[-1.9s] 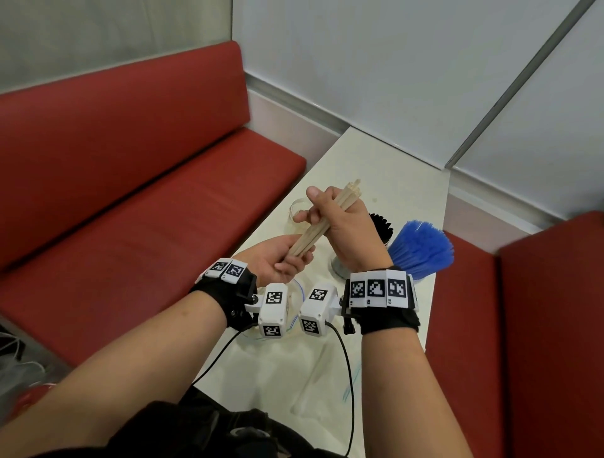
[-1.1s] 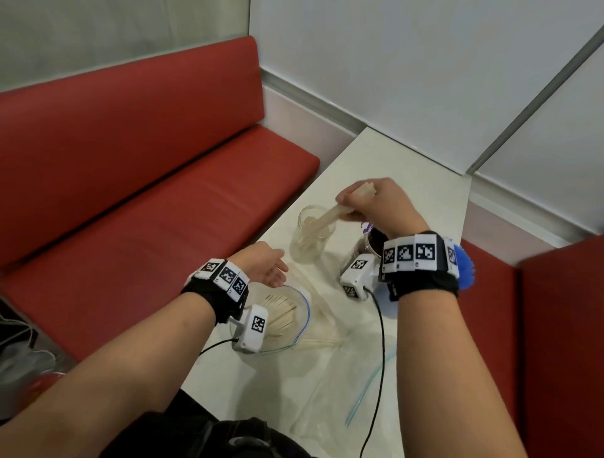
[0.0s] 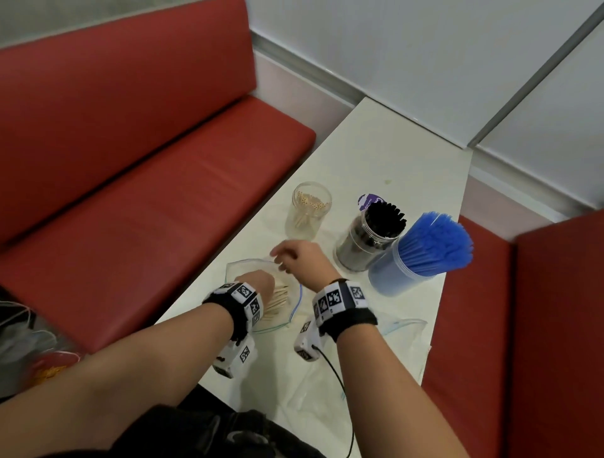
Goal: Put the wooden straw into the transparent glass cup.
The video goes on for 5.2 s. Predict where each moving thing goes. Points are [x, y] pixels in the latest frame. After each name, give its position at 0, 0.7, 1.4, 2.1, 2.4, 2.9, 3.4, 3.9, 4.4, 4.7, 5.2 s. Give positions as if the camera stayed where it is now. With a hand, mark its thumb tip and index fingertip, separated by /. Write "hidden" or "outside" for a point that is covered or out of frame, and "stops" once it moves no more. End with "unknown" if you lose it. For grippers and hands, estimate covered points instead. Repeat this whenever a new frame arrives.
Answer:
bundle of wooden straws: hidden hidden [372, 180] [361, 211] [347, 213] [342, 207] [332, 217] [351, 160] [317, 203] hidden hidden
left hand: [261, 285]/[262, 284] [271, 270]/[274, 268] [310, 204]/[326, 223] [346, 233]/[347, 244] [323, 225]/[323, 230] [318, 225]/[317, 231] [308, 220]/[307, 230] [287, 231]/[289, 247] [271, 295]/[263, 281] [255, 295]/[257, 287] [258, 279]/[258, 279]
right hand: [287, 259]/[272, 258] [273, 288]/[271, 280] [333, 169]/[347, 201] [343, 173]/[357, 192] [342, 161]/[360, 194] [331, 167]/[337, 196] [333, 197]/[340, 208] [355, 142]/[360, 151] [316, 187]/[328, 186] [317, 196]/[334, 176] [304, 233]/[288, 218]

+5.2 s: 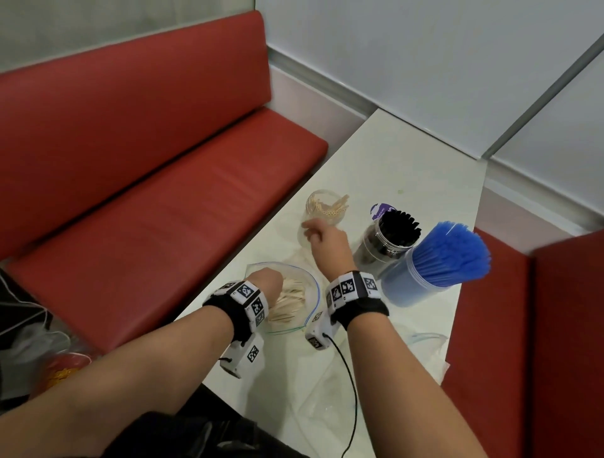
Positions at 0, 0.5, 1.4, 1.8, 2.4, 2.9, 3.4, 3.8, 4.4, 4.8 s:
bundle of wooden straws: hidden hidden [407, 178] [393, 205] [355, 230] [357, 181] [332, 202] hidden hidden hidden
left hand: [271, 284]/[271, 284] [288, 259]/[283, 258] [364, 229]/[382, 247] [369, 228]/[374, 241] [329, 240]/[324, 248] [284, 241]/[291, 253] [282, 279]/[283, 282] [280, 295]/[284, 288] [283, 282]/[281, 278] [297, 245]/[293, 243]
right hand: [318, 239]/[303, 224] [282, 273]/[282, 276] [383, 150]/[377, 176] [382, 168]/[386, 186] [354, 218]/[354, 224] [360, 173]/[359, 174] [340, 192]/[350, 181] [318, 222]/[333, 200] [307, 270]/[290, 248] [293, 267]/[287, 258]

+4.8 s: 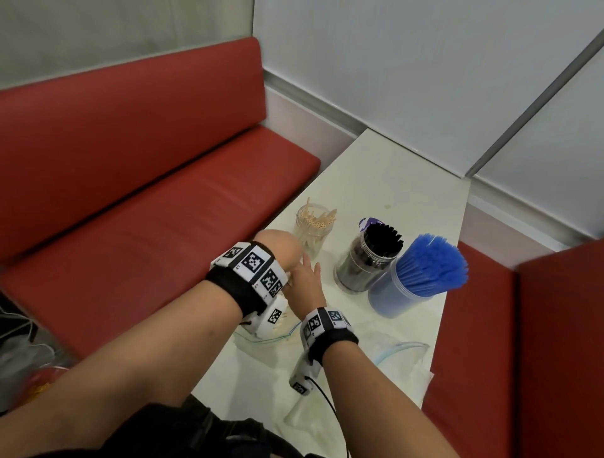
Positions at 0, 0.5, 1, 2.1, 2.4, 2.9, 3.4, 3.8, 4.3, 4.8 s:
bundle of wooden straws: hidden [308, 245] [358, 211] [349, 179] [323, 208] hidden hidden hidden hidden hidden
left hand: [283, 254]/[281, 252] [358, 198]/[347, 220] [334, 242]/[345, 256] [289, 238]/[293, 247] [285, 300]/[282, 302] [267, 303]/[272, 289] [264, 294]/[267, 285] [271, 273]/[269, 273] [351, 224]/[326, 231] [314, 153]/[335, 183]
right hand: [280, 276]/[276, 267] [290, 236]/[298, 252] [332, 188]/[347, 212] [349, 172]/[346, 175] [325, 195]/[324, 199] [301, 211]/[320, 193] [304, 217]/[317, 191] [270, 300]/[265, 278] [285, 251]/[283, 247] [309, 199]/[314, 221]

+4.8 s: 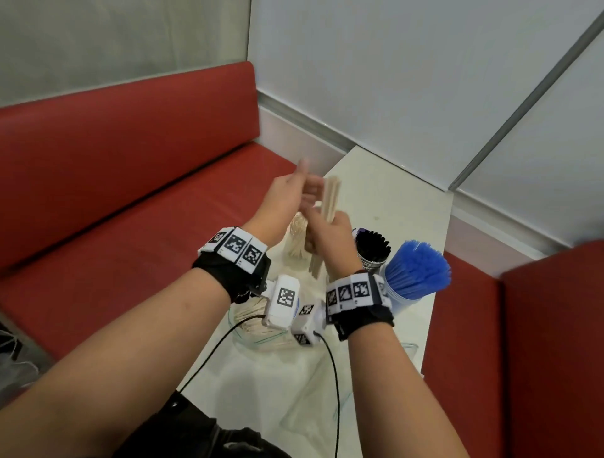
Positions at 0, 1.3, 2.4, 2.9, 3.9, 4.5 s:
bundle of wooden straws: [325, 223] [312, 251] hidden hidden hidden hidden
bundle of wooden straws: hidden hidden hidden hidden [290, 282] [348, 189]
left hand: [308, 163]/[327, 190] [290, 266]/[291, 277] [258, 307]/[262, 305] [267, 303]/[265, 301] [284, 261]/[278, 258] [307, 229]/[315, 261]
right hand: [304, 205]/[309, 224] [307, 245]/[308, 249] [313, 207]/[315, 193] [301, 232]/[313, 210] [278, 283]/[277, 285] [324, 184]/[327, 205]

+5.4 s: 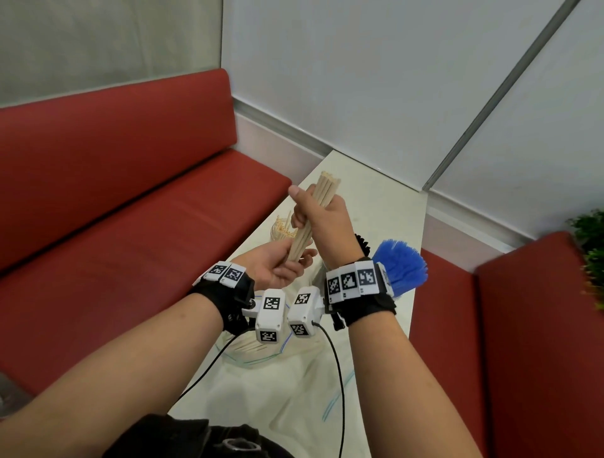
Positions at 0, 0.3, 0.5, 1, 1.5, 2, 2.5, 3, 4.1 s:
bundle of wooden straws: [312, 217] [300, 232] [303, 211] [295, 228] hidden hidden hidden hidden hidden
bundle of wooden straws: hidden hidden hidden hidden hidden hidden hidden [282, 253] [356, 248]
left hand: [310, 250]/[310, 255] [284, 248]/[286, 255] [269, 251]/[280, 264] [259, 318]/[260, 317] [257, 336]/[254, 315] [242, 331]/[248, 323] [248, 295]/[247, 297] [325, 225]/[294, 232] [332, 275]/[334, 283]
right hand: [293, 189]/[305, 208] [296, 218]/[299, 222] [311, 194]/[309, 195] [300, 218]/[297, 220] [273, 229]/[291, 213] [273, 222]/[286, 205] [263, 294]/[247, 267] [261, 258]/[276, 276] [331, 231]/[345, 259]

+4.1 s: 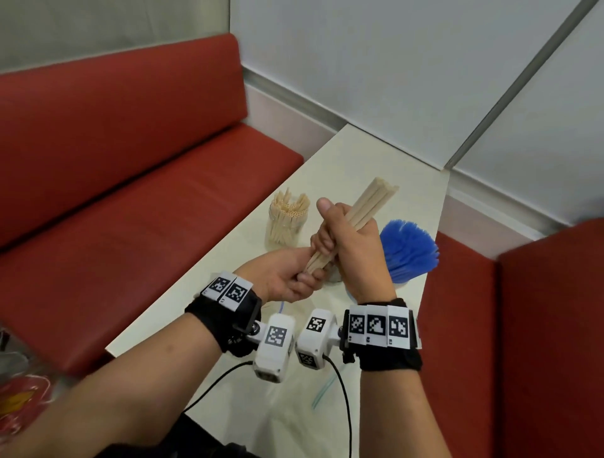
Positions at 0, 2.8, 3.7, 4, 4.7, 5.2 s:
bundle of wooden straws: hidden [276, 255] [315, 218] [315, 210] [294, 197] hidden
left hand: [325, 256]/[325, 264] [302, 231]/[280, 229] [299, 233]/[304, 240] [286, 232]/[287, 234] [283, 210]/[274, 207] [281, 209]/[274, 209]
right hand: [319, 205]/[333, 237] [253, 255]/[261, 266] [293, 199]/[301, 218] [305, 206]/[308, 214] [287, 188]/[296, 182] [276, 194]/[287, 172]

